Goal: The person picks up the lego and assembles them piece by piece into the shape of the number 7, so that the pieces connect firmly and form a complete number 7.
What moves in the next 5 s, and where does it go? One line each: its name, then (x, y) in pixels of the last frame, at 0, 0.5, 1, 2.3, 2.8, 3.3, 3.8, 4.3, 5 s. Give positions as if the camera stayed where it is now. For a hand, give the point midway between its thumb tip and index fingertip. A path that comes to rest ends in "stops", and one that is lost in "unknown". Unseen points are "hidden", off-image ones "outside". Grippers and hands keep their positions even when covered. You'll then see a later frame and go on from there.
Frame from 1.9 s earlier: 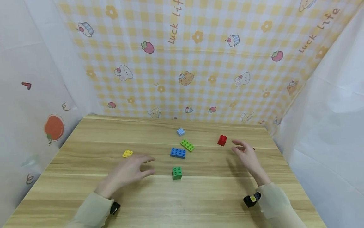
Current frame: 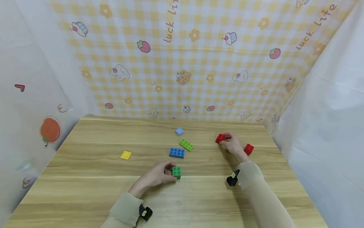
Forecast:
red square lego brick: (220, 139) (219, 137) (210, 135) (178, 169) stops
right hand: (220, 139) (218, 136) (209, 136) (176, 171) (175, 171) (173, 173) (173, 173) (172, 171) (197, 167)

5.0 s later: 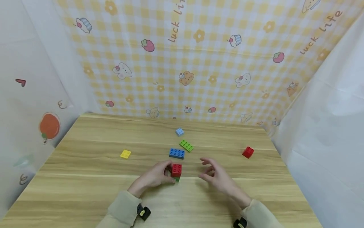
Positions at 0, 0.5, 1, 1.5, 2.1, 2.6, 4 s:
red square lego brick: (248, 152) (248, 152) (248, 152) (248, 152) (249, 153) (249, 153) (225, 151)
right hand: (198, 168) (233, 161) (247, 160) (255, 154) (252, 151) (247, 152) (223, 152)

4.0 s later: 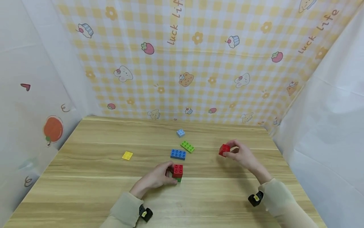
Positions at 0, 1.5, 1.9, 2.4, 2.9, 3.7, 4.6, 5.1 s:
red square lego brick: (225, 150) (197, 156) (192, 159) (185, 163) (182, 164) stops
right hand: (223, 152) (194, 157) (190, 160) (182, 164) (179, 165) (176, 165) stops

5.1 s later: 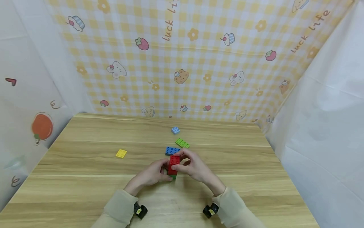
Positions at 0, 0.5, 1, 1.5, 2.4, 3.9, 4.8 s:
right hand: (171, 164) (170, 165) (170, 165) (170, 165) (170, 166) (185, 142) (181, 146)

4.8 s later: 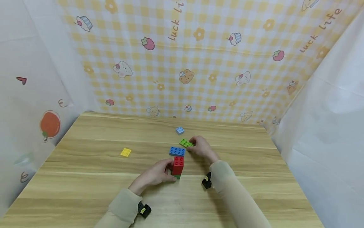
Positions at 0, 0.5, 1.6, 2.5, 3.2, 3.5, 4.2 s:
lime green lego plate: (187, 144) (186, 144) (189, 138) (181, 149) (176, 157) (175, 159) (175, 160)
right hand: (186, 146) (186, 147) (188, 141) (179, 153) (175, 161) stops

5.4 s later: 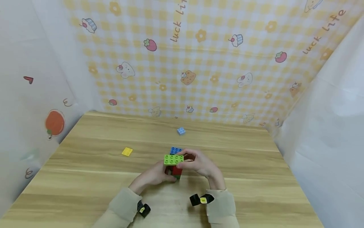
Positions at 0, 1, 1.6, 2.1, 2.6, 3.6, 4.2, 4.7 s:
yellow square lego plate: (127, 151) (127, 151) (127, 151) (127, 151) (127, 151) (127, 153) (129, 157) (138, 153)
left hand: (176, 172) (176, 172) (176, 172) (172, 170) (153, 158) (127, 155) (129, 161) (140, 155)

